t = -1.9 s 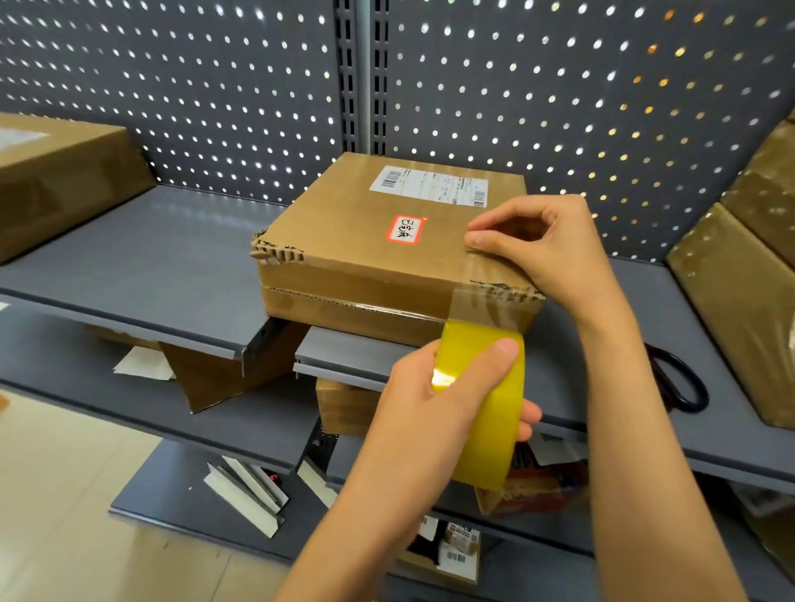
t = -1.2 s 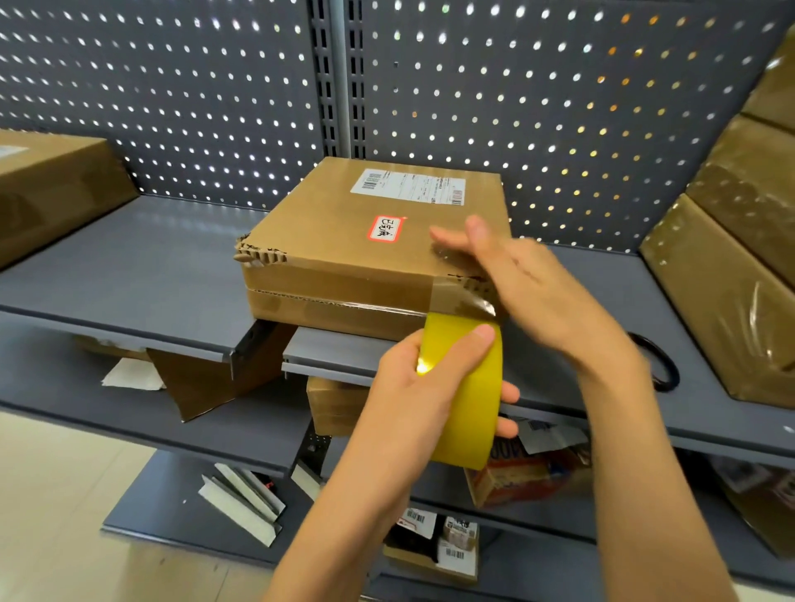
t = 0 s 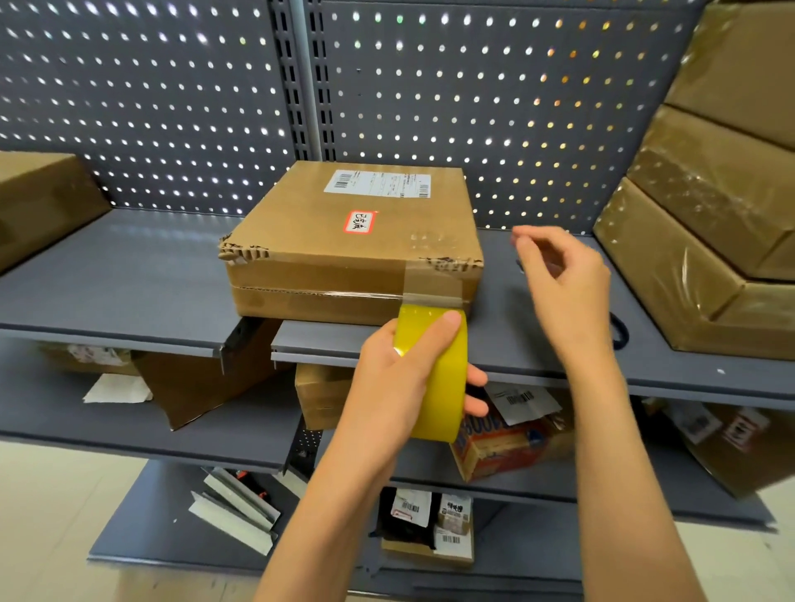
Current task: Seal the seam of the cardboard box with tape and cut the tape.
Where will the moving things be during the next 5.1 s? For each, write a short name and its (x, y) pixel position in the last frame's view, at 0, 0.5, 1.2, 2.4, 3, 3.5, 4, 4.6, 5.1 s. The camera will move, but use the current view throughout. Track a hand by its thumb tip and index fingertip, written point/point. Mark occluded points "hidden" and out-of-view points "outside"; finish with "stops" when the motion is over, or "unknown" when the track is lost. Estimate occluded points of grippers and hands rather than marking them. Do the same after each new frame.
yellow tape roll: (432, 371) (430, 373) (431, 376) (431, 379) (431, 379) (429, 382) (436, 413) (493, 418) (503, 394)
dark-handled scissors: (616, 328) (556, 300) (523, 266) (515, 341) (513, 335) (512, 333) (525, 368) (595, 334) (545, 308)
left hand: (459, 309)/(467, 328) (458, 311)/(466, 326) (461, 316)/(465, 329) (460, 321)/(466, 333) (459, 322)/(463, 332) (458, 323)/(464, 336) (467, 356)/(471, 374) (531, 362)/(531, 385) (548, 356)/(539, 367)
right hand: (523, 236)/(507, 228) (553, 315)/(583, 316) (528, 300)/(535, 279) (520, 377)/(511, 361) (522, 370)/(517, 350) (515, 364)/(518, 345) (520, 401)/(525, 383) (598, 350)/(608, 354) (570, 306)/(574, 302)

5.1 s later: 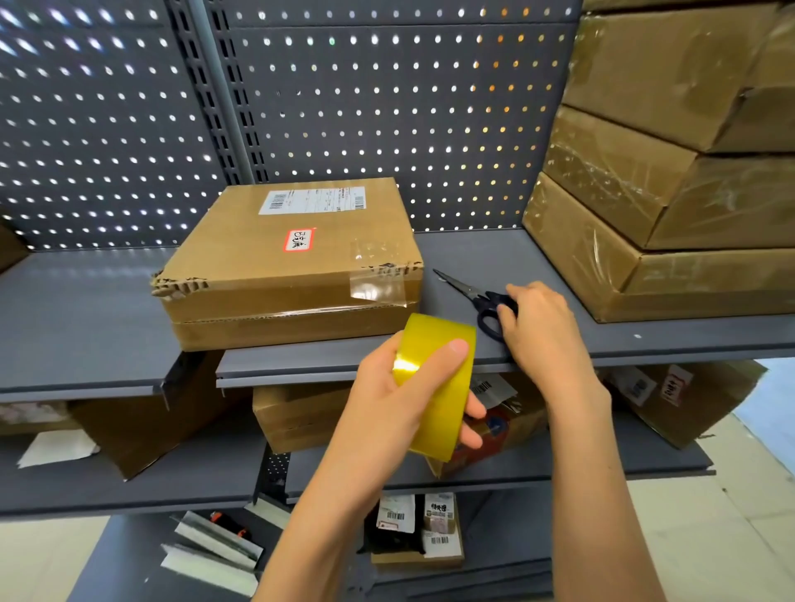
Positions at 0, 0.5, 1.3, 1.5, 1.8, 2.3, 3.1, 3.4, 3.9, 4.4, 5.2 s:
yellow tape roll: (435, 385) (452, 379) (439, 398) (438, 389) (450, 403) (426, 379) (422, 352) (419, 342) (413, 345) (410, 347) (416, 378)
left hand: (468, 343)/(466, 354) (488, 362)/(486, 343) (473, 381)/(468, 367) (469, 360)/(468, 359) (481, 403)/(486, 374) (443, 335)/(467, 380) (445, 291)/(466, 319) (440, 280)/(458, 307) (429, 284)/(451, 308) (431, 286)/(441, 308) (441, 318)/(450, 346)
right hand: (503, 296)/(507, 292) (453, 311)/(422, 306) (433, 318)/(423, 320) (443, 298)/(431, 301) (445, 320)/(447, 311) (429, 226)/(430, 216) (383, 213)/(378, 192) (385, 215)/(375, 196) (375, 233)/(372, 222) (410, 188)/(366, 221) (398, 228)/(366, 233)

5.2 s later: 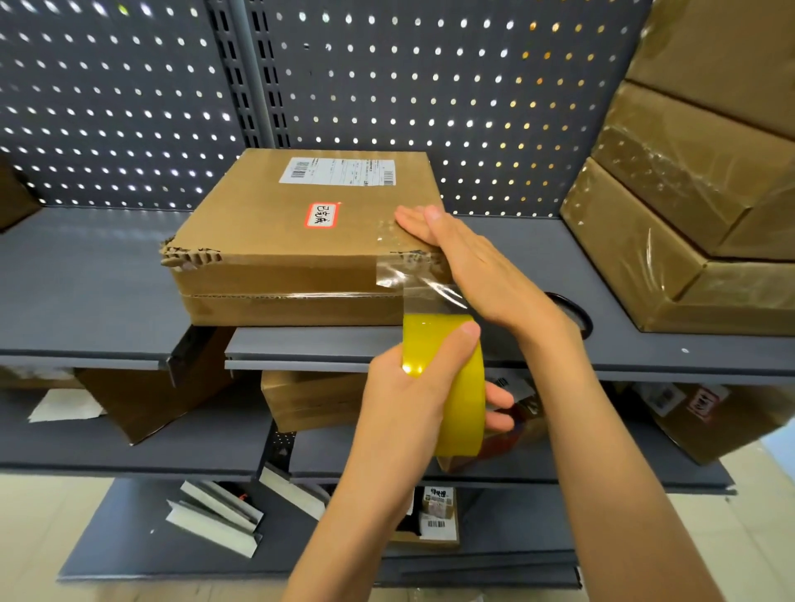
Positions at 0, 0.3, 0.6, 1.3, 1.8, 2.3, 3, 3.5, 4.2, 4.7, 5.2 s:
yellow tape roll: (445, 384) (449, 388) (448, 390) (449, 391) (448, 393) (447, 397) (445, 396) (447, 397) (445, 400) (444, 410) (473, 426)
dark-handled scissors: (565, 310) (565, 310) (518, 300) (524, 298) (550, 329) (581, 382) (579, 350) (597, 367) (549, 349) (539, 356) (570, 371)
left hand: (480, 320)/(486, 351) (488, 324)/(490, 352) (488, 322)/(492, 348) (486, 324)/(490, 344) (488, 326)/(486, 348) (484, 329)/(481, 348) (484, 330)/(480, 352) (485, 333)/(484, 353) (485, 332)/(481, 352) (480, 342)/(478, 359) (508, 363)/(507, 383)
right hand: (432, 210)/(395, 213) (477, 187)/(430, 191) (530, 303)/(541, 289) (508, 326)/(532, 302) (531, 365)/(547, 331) (578, 414)/(553, 370) (580, 379)/(554, 344) (602, 399)/(578, 368) (562, 375)/(552, 359) (558, 384)/(542, 363) (599, 414)/(566, 370)

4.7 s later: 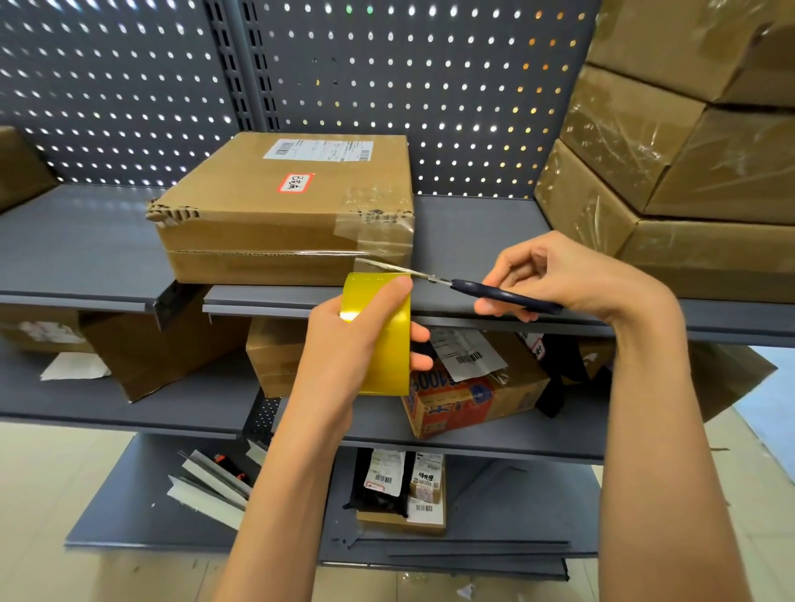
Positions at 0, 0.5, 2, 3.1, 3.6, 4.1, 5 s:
yellow tape roll: (376, 333) (397, 342) (297, 220) (132, 208) stops
dark-handled scissors: (460, 285) (484, 297) (488, 252) stops
left hand: (411, 275)/(412, 293) (430, 289)/(432, 310) (365, 223)/(326, 229) (153, 236)/(149, 211) (213, 135)/(238, 117) (379, 189)/(380, 171) (372, 231)/(371, 202)
right hand: (478, 313)/(478, 305) (508, 336)/(496, 309) (460, 170)/(469, 167) (205, 125)/(227, 131) (305, 113)/(317, 134) (382, 178)/(381, 150) (381, 233)/(398, 170)

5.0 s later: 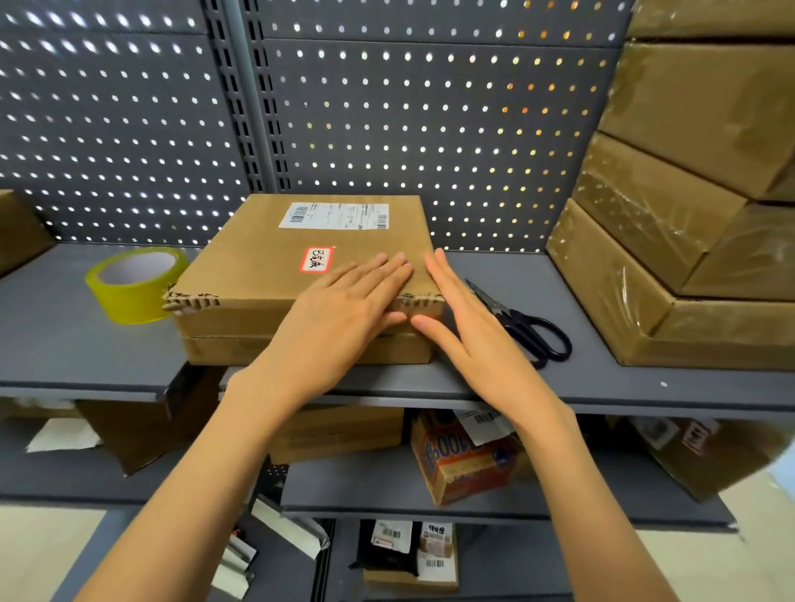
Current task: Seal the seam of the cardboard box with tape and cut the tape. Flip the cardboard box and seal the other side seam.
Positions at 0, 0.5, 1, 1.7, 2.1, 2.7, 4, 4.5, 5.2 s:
yellow tape roll: (138, 284) (138, 284) (138, 284) (138, 284) (138, 284) (138, 284) (141, 281) (19, 254) (91, 343)
cardboard box with white label and red sticker: (313, 277) (313, 277) (313, 277) (313, 277) (312, 278) (357, 282) (378, 280) stops
left hand: (400, 312)/(393, 275) (409, 320)/(385, 264) (401, 324)/(379, 273) (395, 326)/(372, 269) (244, 268)/(192, 236) (276, 275)/(237, 246) (163, 281)/(161, 271) outside/(23, 271) (97, 365)/(100, 352)
right hand: (411, 316)/(425, 248) (420, 331)/(450, 264) (436, 326)/(438, 268) (424, 321)/(438, 247) (374, 275)/(414, 233) (433, 282)/(442, 254) (155, 279)/(178, 259) (43, 200)/(130, 163) (109, 333)/(94, 294)

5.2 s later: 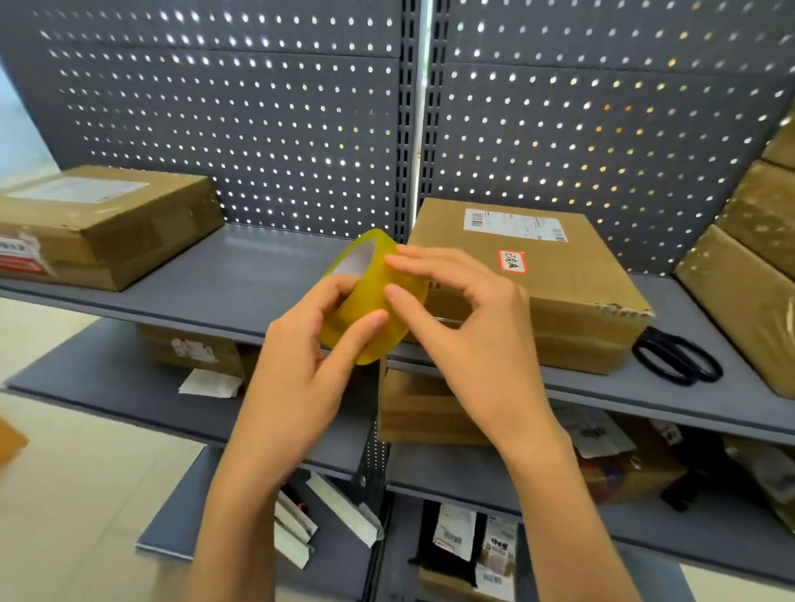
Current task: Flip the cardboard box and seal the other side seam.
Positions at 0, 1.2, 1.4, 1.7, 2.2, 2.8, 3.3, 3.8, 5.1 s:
yellow tape roll: (373, 295) (362, 382) (392, 396) (391, 375) (394, 381) (395, 370) (402, 371) (408, 373) (405, 391)
left hand: (389, 311)/(393, 301) (405, 346)/(405, 348) (422, 370)/(438, 366) (434, 317)/(438, 341) (430, 319)/(436, 346) (422, 312)/(435, 331) (425, 317)/(443, 333) (434, 322)/(444, 335) (431, 324)/(443, 348)
right hand: (390, 289)/(383, 258) (416, 255)/(408, 255) (445, 247)/(436, 241) (435, 236)/(425, 233) (431, 214)/(425, 206) (418, 231)/(410, 225) (412, 245)/(408, 238) (411, 253)/(396, 246) (402, 266)/(410, 233)

